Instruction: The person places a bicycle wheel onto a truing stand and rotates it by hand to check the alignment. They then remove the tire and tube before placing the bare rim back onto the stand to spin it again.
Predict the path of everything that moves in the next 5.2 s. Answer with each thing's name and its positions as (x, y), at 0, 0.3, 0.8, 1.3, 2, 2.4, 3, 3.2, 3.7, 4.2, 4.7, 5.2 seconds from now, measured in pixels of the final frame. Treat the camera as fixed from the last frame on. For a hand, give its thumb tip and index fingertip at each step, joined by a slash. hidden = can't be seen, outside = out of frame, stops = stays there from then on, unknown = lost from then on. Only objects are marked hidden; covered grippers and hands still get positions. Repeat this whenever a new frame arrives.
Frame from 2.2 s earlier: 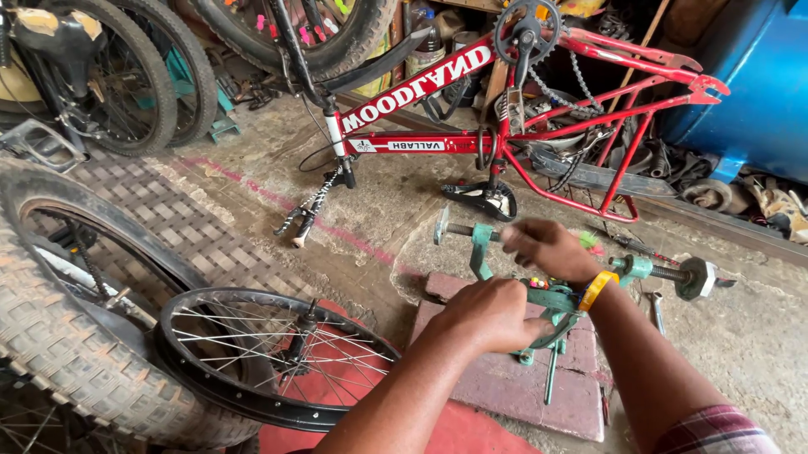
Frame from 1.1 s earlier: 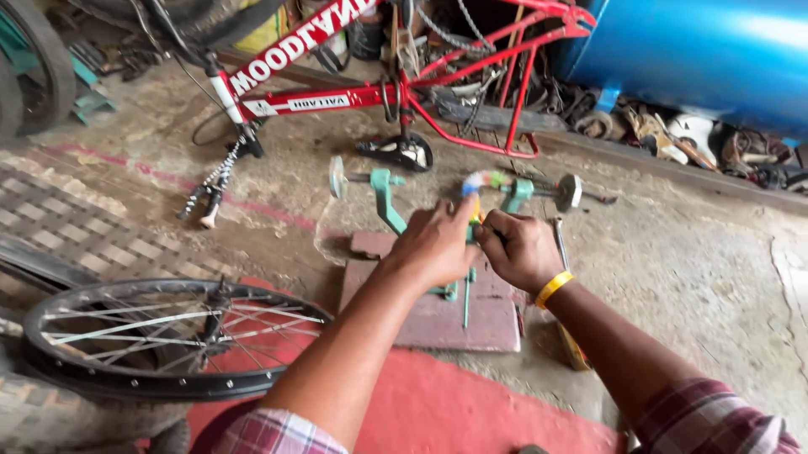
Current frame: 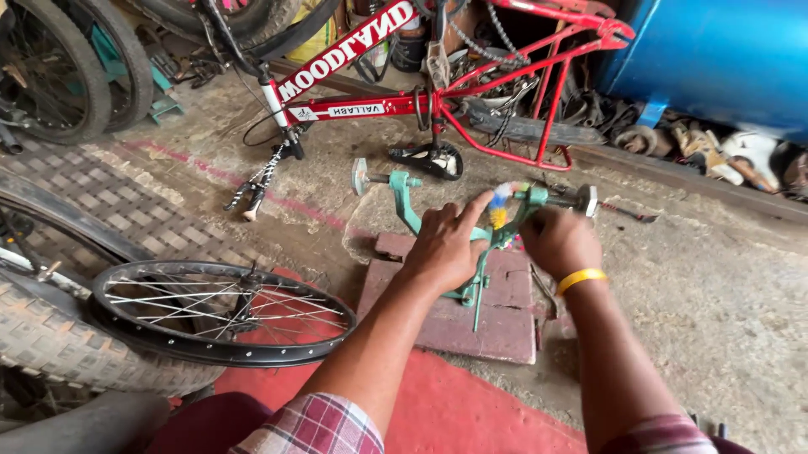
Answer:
black spoked bicycle wheel rim: (225, 311) (225, 311) (225, 311) (225, 311) (244, 305) (264, 267) (286, 194) (251, 42) (483, 18) (549, 140) (516, 198) (492, 196)
green wheel truing stand: (465, 252) (468, 258) (441, 283) (444, 299) (437, 304) (438, 297) (422, 298) (410, 320) (410, 320) (410, 320) (435, 269) (434, 257)
left hand: (483, 243)/(484, 198) (478, 277)/(471, 243) (435, 409)/(448, 385) (337, 326)/(324, 294) (224, 288)/(118, 329) (237, 235)/(194, 261) (263, 134)/(250, 137) (242, 51)/(225, 47) (414, 54)/(392, 32) (477, 144)/(480, 121) (377, 185)/(352, 142) (360, 179)/(363, 142)
right hand: (517, 230)/(525, 230) (522, 194)/(530, 176) (515, 190)/(524, 178) (527, 178)/(530, 171) (528, 185)/(536, 174) (522, 189)/(536, 173) (504, 182)/(521, 156) (485, 167)/(497, 144) (519, 47)/(489, 51) (515, 159)/(511, 162) (494, 206)/(514, 202) (473, 204)/(473, 216)

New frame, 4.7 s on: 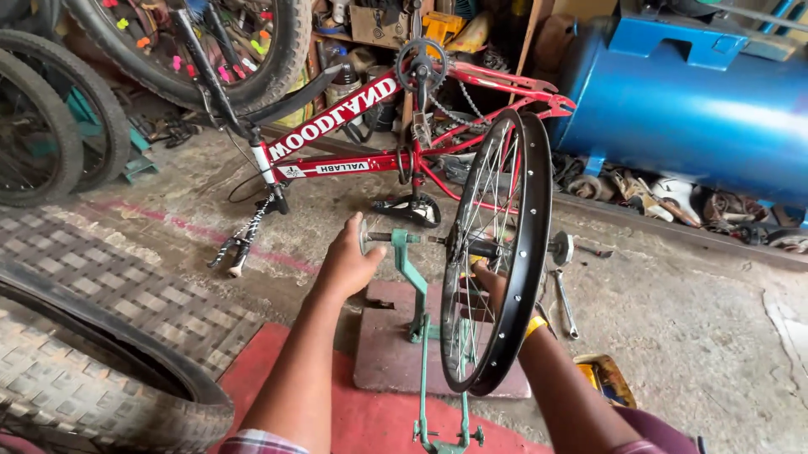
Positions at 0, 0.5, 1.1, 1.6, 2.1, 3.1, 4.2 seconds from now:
black spoked bicycle wheel rim: (495, 252) (475, 250) (476, 248) (470, 244) stops
left hand: (380, 247)/(355, 210) (364, 243)/(365, 210) (371, 238)/(364, 232) (355, 224)/(353, 255) (361, 244)/(348, 215) (347, 237)/(339, 229) (348, 239)/(342, 223)
right hand: (480, 262)/(495, 256) (464, 261)/(463, 271) (457, 257)/(456, 264) (465, 255)/(463, 261) (455, 254)/(455, 261) (460, 256)/(461, 259) (457, 256)/(472, 247)

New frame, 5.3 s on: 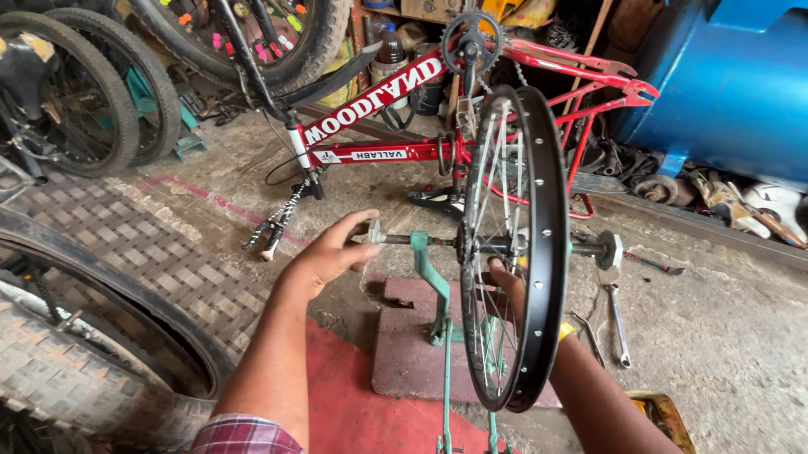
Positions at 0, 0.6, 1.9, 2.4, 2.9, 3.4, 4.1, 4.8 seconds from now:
black spoked bicycle wheel rim: (510, 247) (495, 248) (458, 235) (478, 232) (477, 236) stops
green wheel truing stand: (460, 324) (461, 325) (455, 322) (445, 308) stops
left hand: (373, 233)/(372, 217) (370, 231)/(377, 217) (367, 231)/(364, 220) (356, 217)/(362, 224) (365, 226)/(362, 211) (363, 226)/(365, 215) stops
right hand: (493, 262)/(498, 265) (491, 274)/(487, 275) (469, 254)/(467, 253) (468, 262)/(466, 261) (464, 247)/(466, 255) (465, 250)/(468, 258) (463, 251)/(466, 262) (458, 267)/(461, 263)

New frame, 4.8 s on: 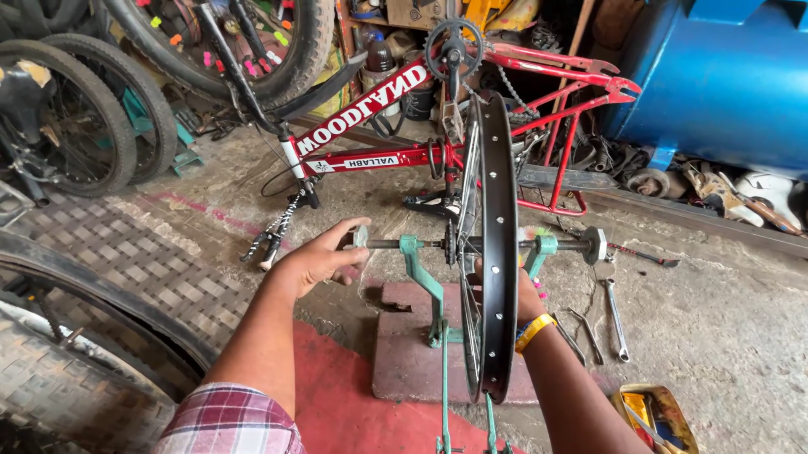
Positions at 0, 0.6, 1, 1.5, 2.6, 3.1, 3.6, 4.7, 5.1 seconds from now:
black spoked bicycle wheel rim: (486, 246) (482, 243) (477, 243) (474, 253) (470, 243) (466, 246) (469, 246) (469, 250) (469, 253)
green wheel truing stand: (454, 324) (453, 322) (473, 332) (473, 332) (503, 342) (494, 347) (494, 349) stops
left hand: (360, 240)/(360, 235) (353, 234)/(359, 243) (460, 266)/(453, 177) (487, 262)/(465, 238) (495, 244)/(484, 233) (490, 234)/(483, 226) (485, 235)/(485, 227) (486, 241)/(484, 234) (487, 244)/(484, 235)
right hand: (474, 281)/(476, 277) (473, 282)/(470, 275) (467, 283)/(474, 272) (494, 286)/(498, 275) (636, 275)/(641, 250) (640, 277)/(616, 271) (646, 290)/(629, 260) (650, 270)/(636, 259) (645, 281)/(630, 261)

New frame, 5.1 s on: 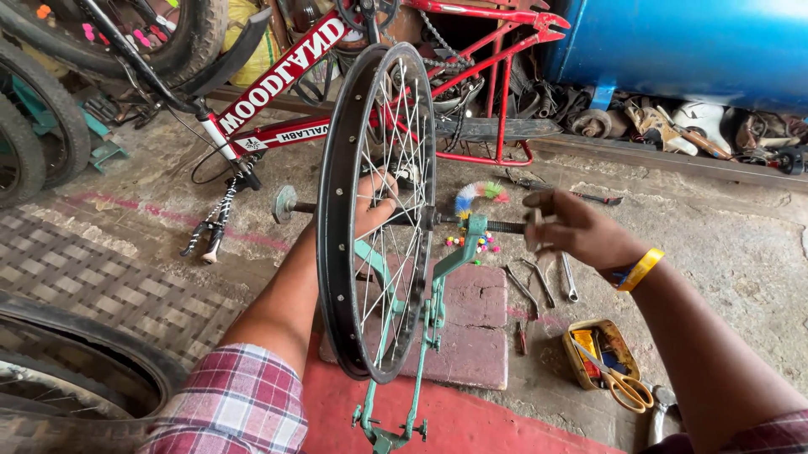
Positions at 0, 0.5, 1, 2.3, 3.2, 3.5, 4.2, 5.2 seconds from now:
right hand: (536, 219)/(530, 203) (534, 217)/(527, 197) (545, 216)/(533, 211) (544, 215)/(537, 205) (541, 235)/(534, 214) (550, 232)/(540, 218) (545, 222)/(539, 223) (539, 236)/(533, 233)

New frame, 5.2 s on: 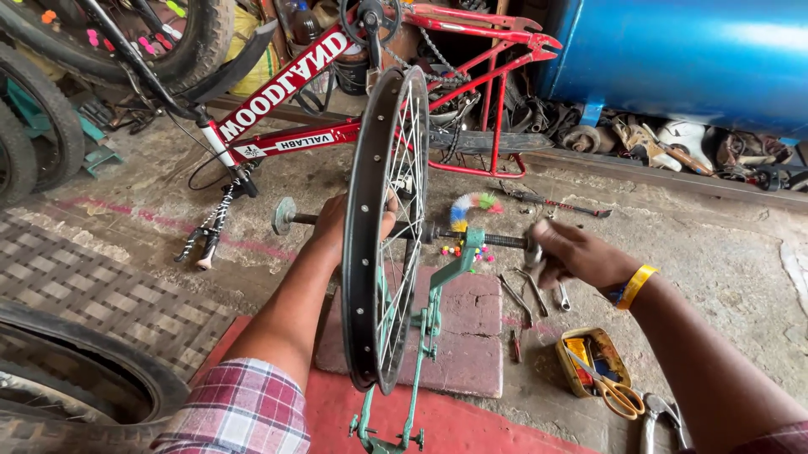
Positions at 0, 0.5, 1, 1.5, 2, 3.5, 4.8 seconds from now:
black spoked bicycle wheel rim: (385, 228) (388, 226) (391, 227) (405, 219) (393, 226) (416, 230) (427, 222)
green wheel truing stand: (413, 313) (413, 311) (417, 311) (425, 302) (421, 312) (401, 307) (388, 309)
left hand: (388, 217)/(392, 206) (384, 220)/(393, 208) (389, 216)/(395, 204) (399, 217)/(389, 197) (402, 218)/(401, 204) (390, 216)/(384, 204) (292, 201)/(304, 226)
right hand: (533, 243)/(527, 240) (538, 233)/(528, 234) (541, 226)/(530, 220) (532, 206)/(520, 212) (522, 250)/(531, 230) (468, 196)/(487, 201) (469, 223)/(491, 205)

